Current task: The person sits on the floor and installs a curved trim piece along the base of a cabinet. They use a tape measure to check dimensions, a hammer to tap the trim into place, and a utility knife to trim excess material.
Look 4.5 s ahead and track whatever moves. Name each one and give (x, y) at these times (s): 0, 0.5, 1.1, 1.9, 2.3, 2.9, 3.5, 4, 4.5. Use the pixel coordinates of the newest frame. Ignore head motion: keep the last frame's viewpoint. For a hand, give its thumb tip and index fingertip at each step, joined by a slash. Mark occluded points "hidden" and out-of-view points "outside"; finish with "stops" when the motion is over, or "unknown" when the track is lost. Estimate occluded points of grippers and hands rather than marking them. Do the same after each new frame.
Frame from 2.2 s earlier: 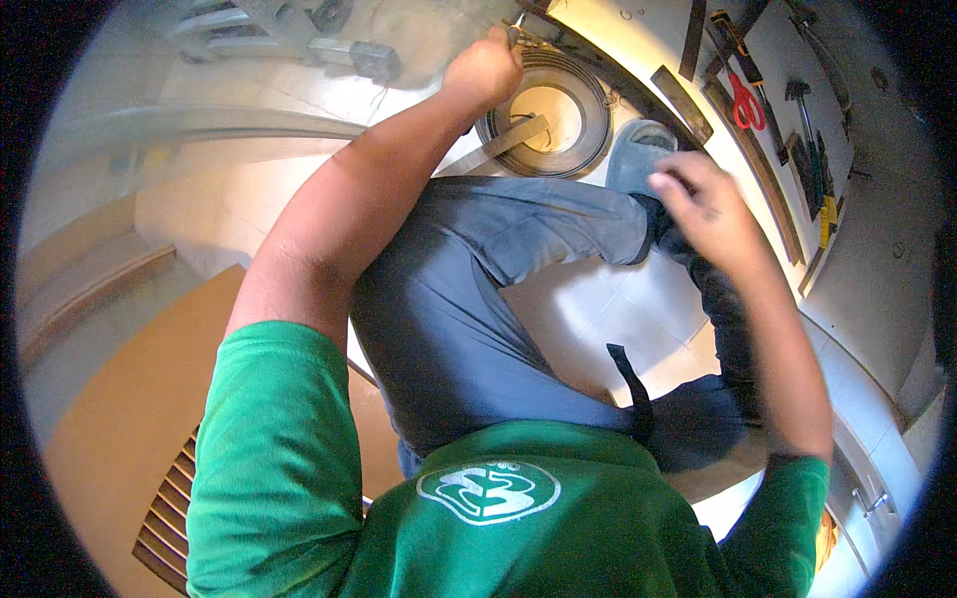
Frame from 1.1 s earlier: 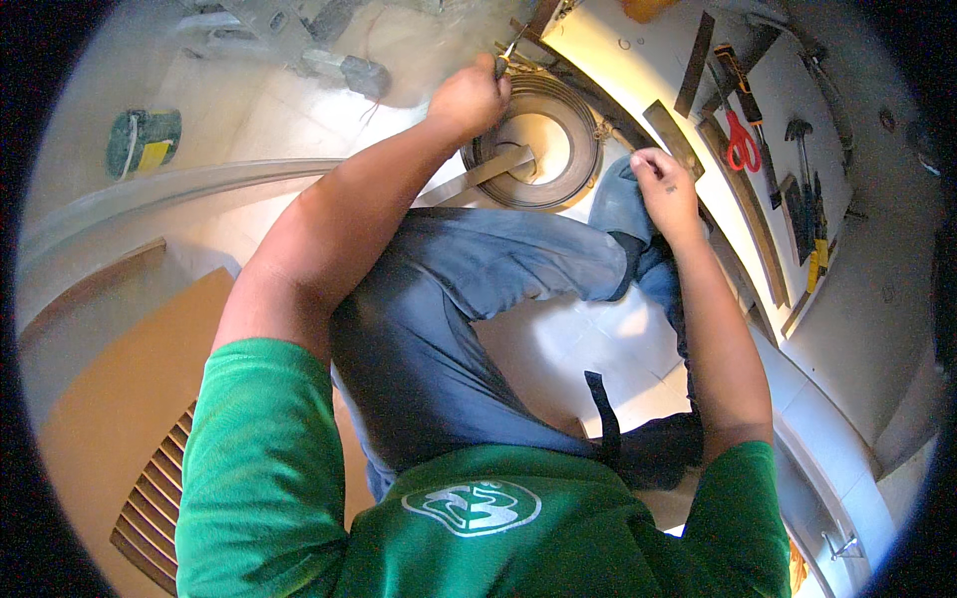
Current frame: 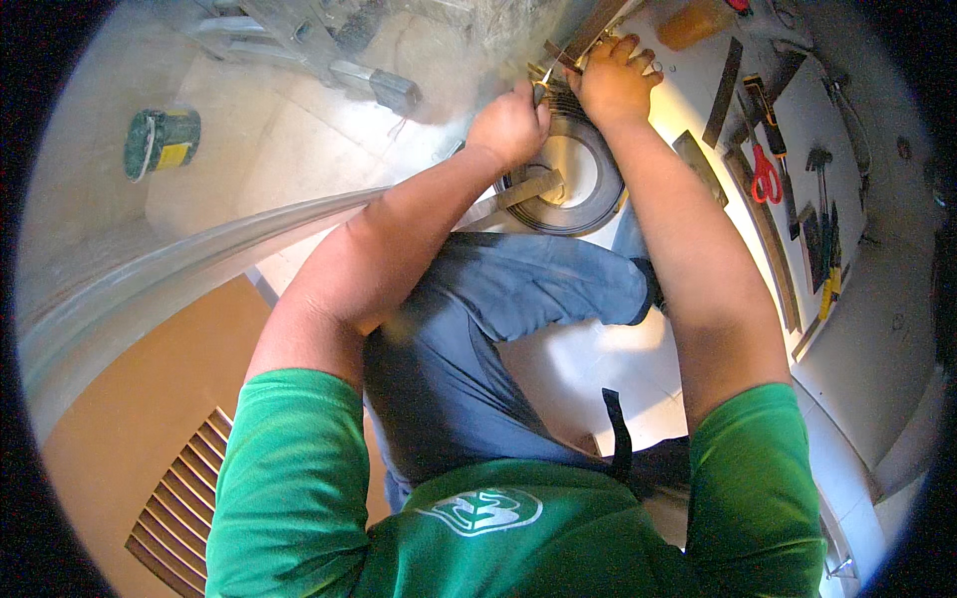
black and orange utility knife: (537, 94) (539, 93) (539, 94) (539, 91) (537, 88) (537, 82) (540, 77) stops
left hand: (545, 106)/(523, 103) (546, 104)/(523, 103) (545, 105)/(523, 102) (547, 95)/(525, 104) (544, 86)/(527, 101) (545, 79)/(526, 98) (550, 73)/(527, 90) stops
right hand: (569, 71)/(616, 37) (570, 72)/(614, 39) (567, 65)/(600, 64) (569, 66)/(593, 74) (564, 62)/(594, 69) stops

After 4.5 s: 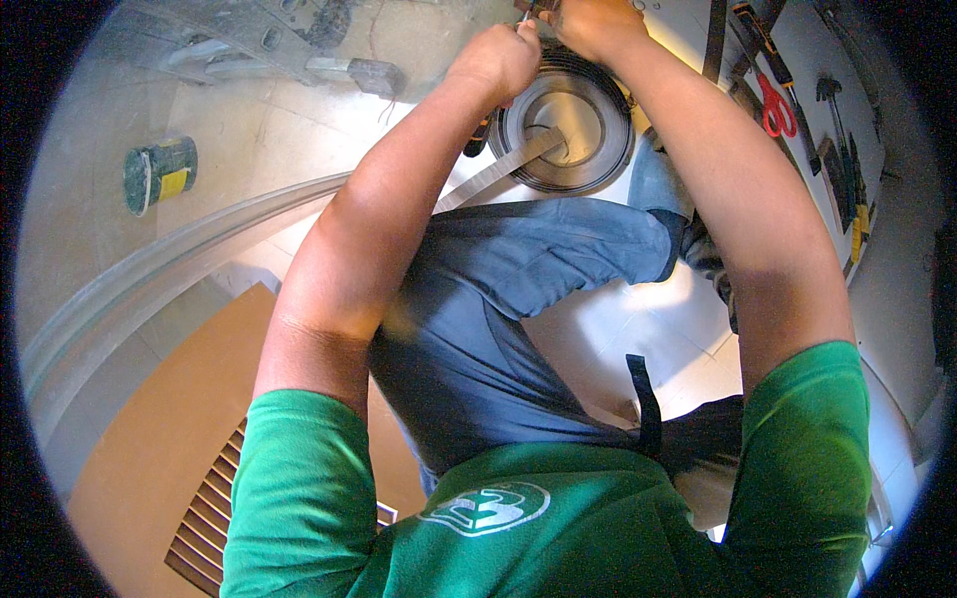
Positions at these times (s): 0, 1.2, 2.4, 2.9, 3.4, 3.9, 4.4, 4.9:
black and orange utility knife: (519, 28) (491, 123) (524, 36) (523, 39) (520, 40) (525, 34) stops
left hand: (530, 20)/(519, 67) (537, 14)/(534, 51) (529, 29)/(517, 61) (526, 40)/(516, 69) (524, 38)/(513, 58) (530, 29)/(518, 58) (527, 25)/(512, 58) (529, 21)/(515, 49)

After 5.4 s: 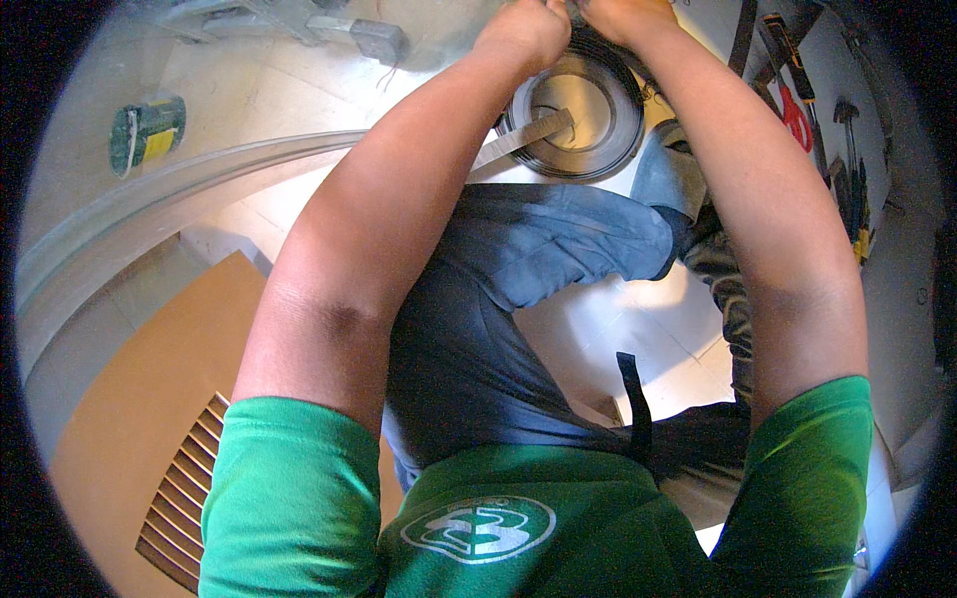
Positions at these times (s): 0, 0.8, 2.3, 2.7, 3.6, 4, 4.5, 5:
left hand: outside/(537, 25) outside/(533, 23) (551, 10)/(540, 43) (552, 15)/(537, 44) (554, 2)/(537, 31) stops

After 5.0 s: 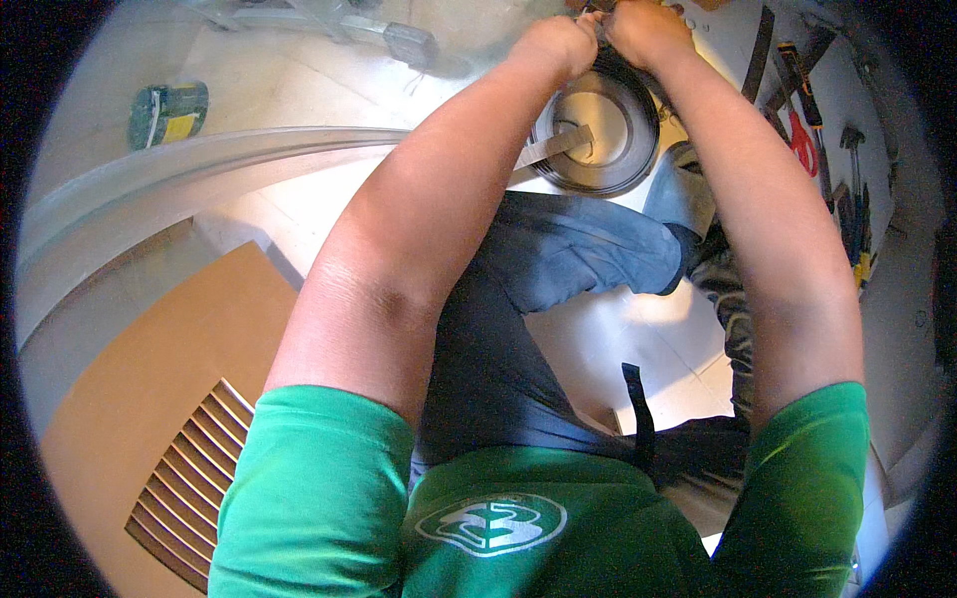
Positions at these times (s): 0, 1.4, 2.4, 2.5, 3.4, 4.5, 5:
black and orange utility knife: hidden (572, 24) (573, 27) (573, 28) (581, 18) (576, 70) (581, 39)
left hand: (586, 19)/(571, 44) (577, 29)/(559, 56) (577, 35)/(557, 58) (579, 36)/(559, 59) (584, 22)/(569, 53) (596, 63)/(588, 54) (606, 34)/(593, 25)
right hand: (610, 19)/(634, 12) (605, 18)/(630, 22) (603, 17)/(626, 14) (604, 19)/(627, 16) (609, 16)/(632, 15) (610, 19)/(636, 9) (722, 185)/(730, 143)

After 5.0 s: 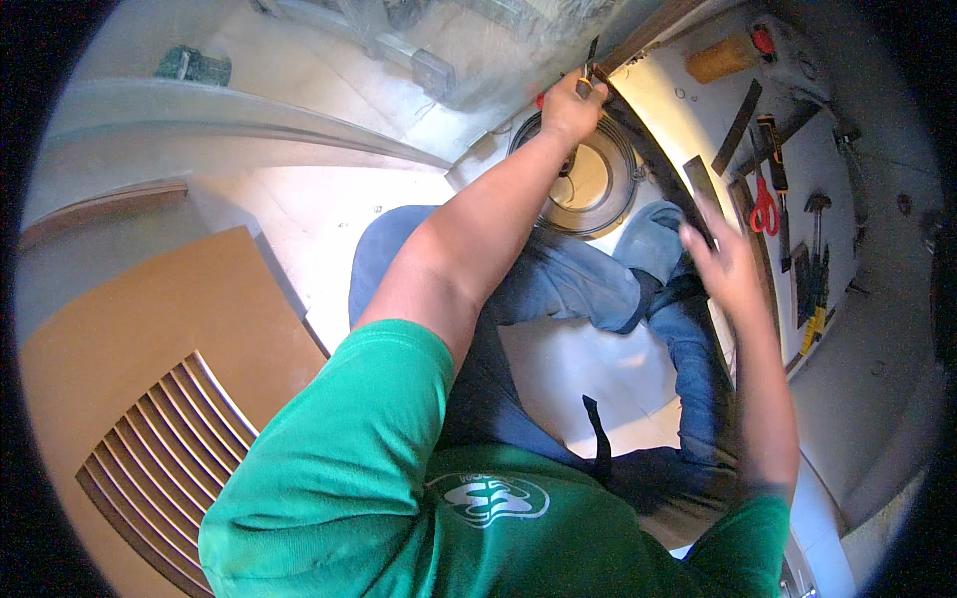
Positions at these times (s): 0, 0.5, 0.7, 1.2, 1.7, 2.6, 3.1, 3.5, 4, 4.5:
black and orange utility knife: (582, 93) (585, 86) (584, 86) (581, 89) (580, 89) (683, 309) (691, 441) (693, 426) (676, 414) (672, 411)
left hand: (604, 91)/(594, 81) (611, 83)/(601, 87) (606, 83)/(599, 87) (601, 81)/(597, 84) (602, 83)/(596, 86) (723, 237)/(719, 241) (713, 347)/(716, 337) (587, 103)/(592, 101) (592, 92)/(595, 91) (592, 89)/(595, 92)
right hand: (687, 234)/(699, 198) (657, 416)/(668, 392) (668, 402)/(675, 383) (662, 404)/(667, 385) (660, 405)/(664, 386) (663, 370)/(709, 336) (685, 431)/(702, 411) (671, 450)/(679, 437) (658, 451)/(666, 431) (654, 447)/(664, 434)

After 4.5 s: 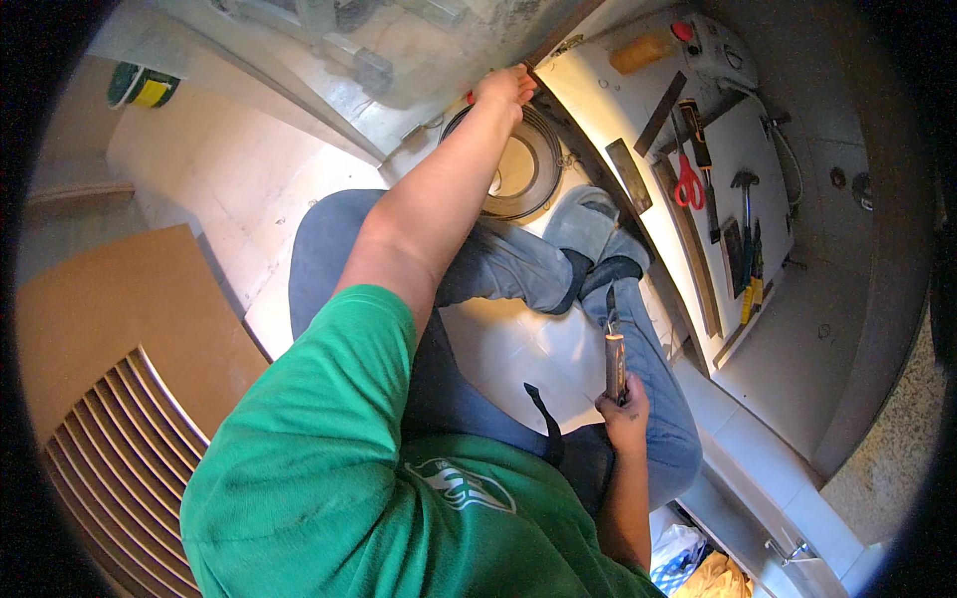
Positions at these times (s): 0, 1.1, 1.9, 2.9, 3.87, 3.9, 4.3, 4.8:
black and orange utility knife: (615, 359) (621, 120) stops
claw hammer: (746, 223) (746, 223) (743, 218) (562, 139) (552, 118) (549, 116) (554, 111) (545, 117)
right hand: (601, 400)/(609, 386) (611, 156)/(633, 151) (737, 230)/(737, 227) (572, 157)/(580, 162) (560, 132)/(566, 137) (559, 132)/(565, 137) (561, 126)/(566, 132) (552, 136)/(558, 140)

